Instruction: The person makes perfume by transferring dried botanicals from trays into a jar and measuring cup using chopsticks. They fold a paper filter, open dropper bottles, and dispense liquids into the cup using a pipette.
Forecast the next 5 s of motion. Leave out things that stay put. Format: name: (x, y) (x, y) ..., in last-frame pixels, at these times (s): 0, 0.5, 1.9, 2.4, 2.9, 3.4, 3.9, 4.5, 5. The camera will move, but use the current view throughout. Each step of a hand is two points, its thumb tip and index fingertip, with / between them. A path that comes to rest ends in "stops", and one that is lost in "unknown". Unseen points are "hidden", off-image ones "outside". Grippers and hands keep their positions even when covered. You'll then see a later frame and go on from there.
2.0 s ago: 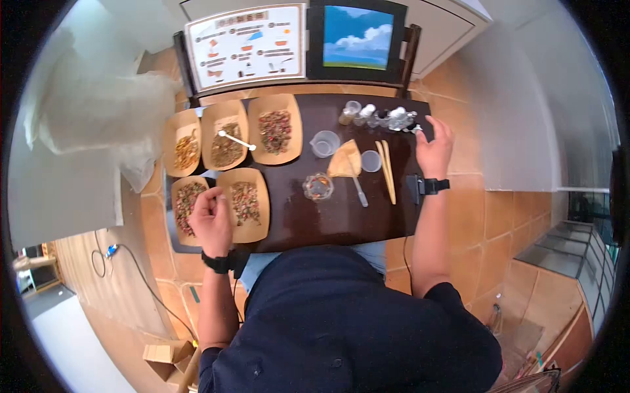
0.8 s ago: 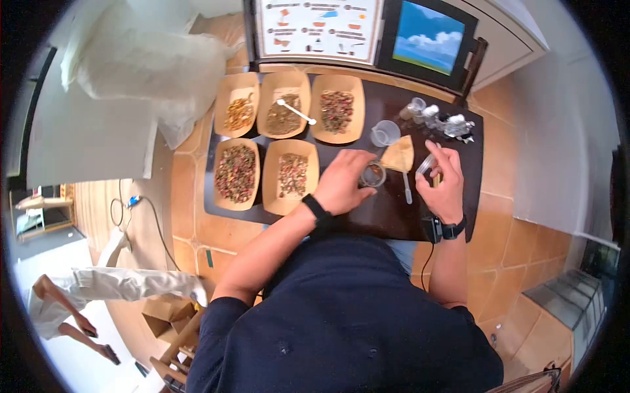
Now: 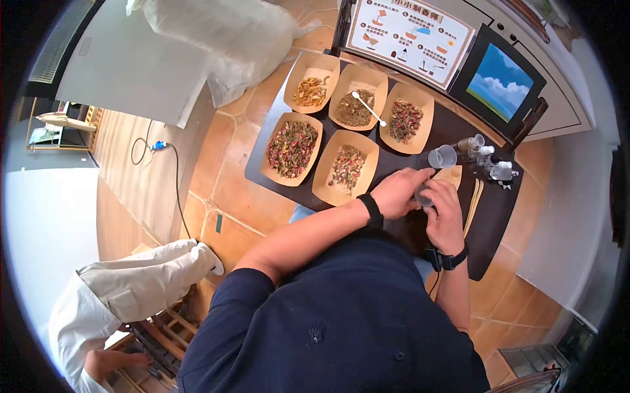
right hand: (429, 209)/(427, 193) (417, 195)/(434, 190) (415, 203)/(434, 192) (419, 211)/(433, 191) (419, 204)/(436, 187) (425, 201)/(437, 189) (446, 199)/(452, 188) (472, 204)/(477, 201) (476, 204)/(482, 204)

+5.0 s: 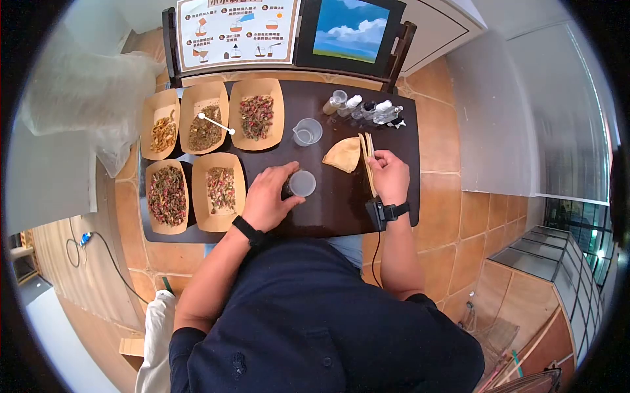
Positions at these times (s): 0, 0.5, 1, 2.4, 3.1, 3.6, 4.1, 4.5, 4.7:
small clear jar of botanicals: (298, 185) (298, 185) (300, 185) (303, 113) stops
round translucent jar lid: (302, 183) (302, 183) (302, 183) (306, 108) stops
clear plastic measuring cup: (307, 132) (307, 132) (305, 134) (325, 152) (296, 170) stops
left hand: (299, 200)/(296, 165) (299, 200)/(296, 165) (299, 200)/(298, 165) (304, 127)/(301, 93) (253, 157)/(244, 167) (260, 167)/(262, 157) (281, 163)/(279, 158) (276, 166)/(276, 157) (279, 170)/(278, 162)
right hand: (369, 158)/(376, 155) (377, 153)/(384, 147) (305, 151)/(307, 119) (322, 165)/(329, 138) (323, 174)/(336, 143) (339, 173)/(346, 165) (324, 175)/(340, 172) (333, 176)/(339, 177) (337, 176)/(343, 178)

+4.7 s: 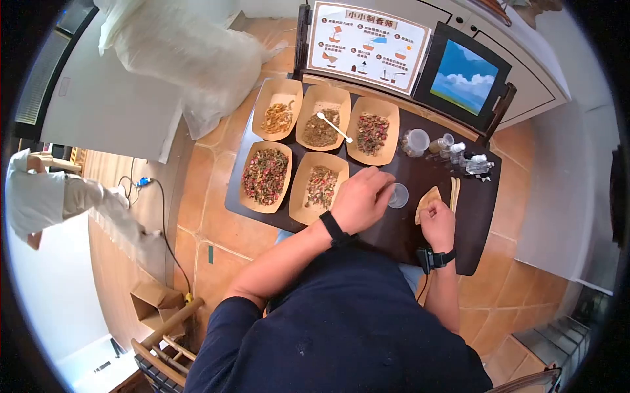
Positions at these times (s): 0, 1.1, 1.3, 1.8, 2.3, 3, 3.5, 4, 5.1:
brown paper filter: (428, 202) (420, 206) (418, 205) (414, 212) (415, 212) (413, 206) (408, 207) (403, 202) (396, 198)
left hand: (391, 188)/(391, 181) (394, 198)/(398, 182) (386, 195)/(395, 176) (397, 200)/(405, 185) (396, 203)/(403, 185) (399, 198)/(400, 177) (393, 201)/(399, 184) (395, 192)/(397, 185) (388, 189)/(384, 180)
right hand: (426, 210)/(429, 213) (425, 218)/(430, 219) (429, 215)/(434, 218) (416, 210)/(425, 201) (424, 209)/(423, 199) (427, 203)/(424, 195) (422, 204)/(422, 192) (421, 204)/(426, 191) (414, 196)/(419, 189)

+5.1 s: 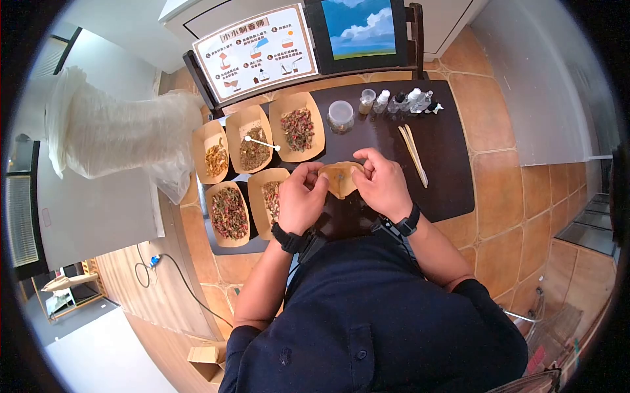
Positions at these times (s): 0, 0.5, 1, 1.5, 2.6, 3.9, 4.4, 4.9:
left hand: (325, 176)/(320, 169) (326, 176)/(316, 164) (342, 192)/(338, 177) (324, 170)/(315, 157) (329, 169)/(325, 175) (328, 173)/(323, 178) (326, 173)/(321, 179) (327, 176)/(318, 170)
right hand: (354, 169)/(358, 160) (367, 155)/(370, 157) (390, 159)/(390, 157) (385, 169)/(386, 164) (348, 168)/(342, 159) (346, 175)/(347, 163) (348, 174)/(350, 155) (353, 170)/(356, 158)

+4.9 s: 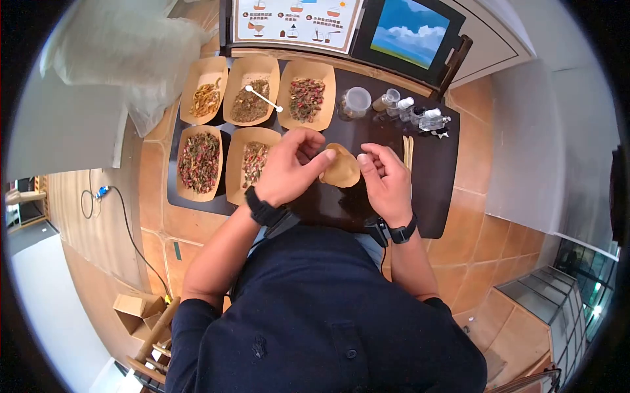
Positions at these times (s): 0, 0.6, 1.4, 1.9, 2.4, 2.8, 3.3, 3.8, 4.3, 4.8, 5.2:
left hand: (330, 158)/(320, 148) (312, 180)/(324, 170) (311, 174)/(329, 165) (313, 174)/(328, 164) (311, 172)/(322, 162) (310, 176)/(325, 166) (308, 175)/(325, 166) (307, 179)/(317, 162) (313, 181)/(319, 160) (279, 158)/(286, 144) (202, 143)/(202, 136)
right hand: (357, 161)/(363, 150) (366, 178)/(352, 163) (360, 179)/(346, 164) (355, 179)/(346, 167) (353, 180)/(345, 169) (356, 180)/(344, 166) (357, 179)/(344, 164) (360, 183)/(347, 161) (355, 180)/(348, 158) (379, 182)/(363, 157) (394, 175)/(389, 156)

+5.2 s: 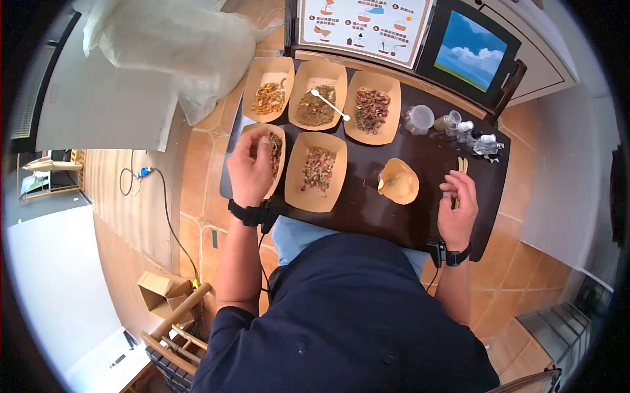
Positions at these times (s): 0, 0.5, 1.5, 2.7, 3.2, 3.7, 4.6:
small clear jar of botanicals: (417, 121) (417, 121) (417, 121) (417, 121) (414, 125) (426, 170) (428, 188)
round translucent jar lid: (421, 117) (421, 117) (421, 117) (421, 117) (418, 120) (431, 167) (437, 180)
left hand: (267, 142)/(267, 134) (246, 139)/(253, 149) (243, 147)/(243, 141) (286, 143)/(279, 150) (315, 148)/(309, 144) (335, 148)/(333, 147) (425, 185)/(430, 155)
right hand: (449, 196)/(447, 177) (475, 200)/(477, 186) (453, 164)/(456, 157) (423, 168)/(428, 152) (414, 137)/(422, 114) (423, 174)/(442, 155) (419, 178)/(443, 172)

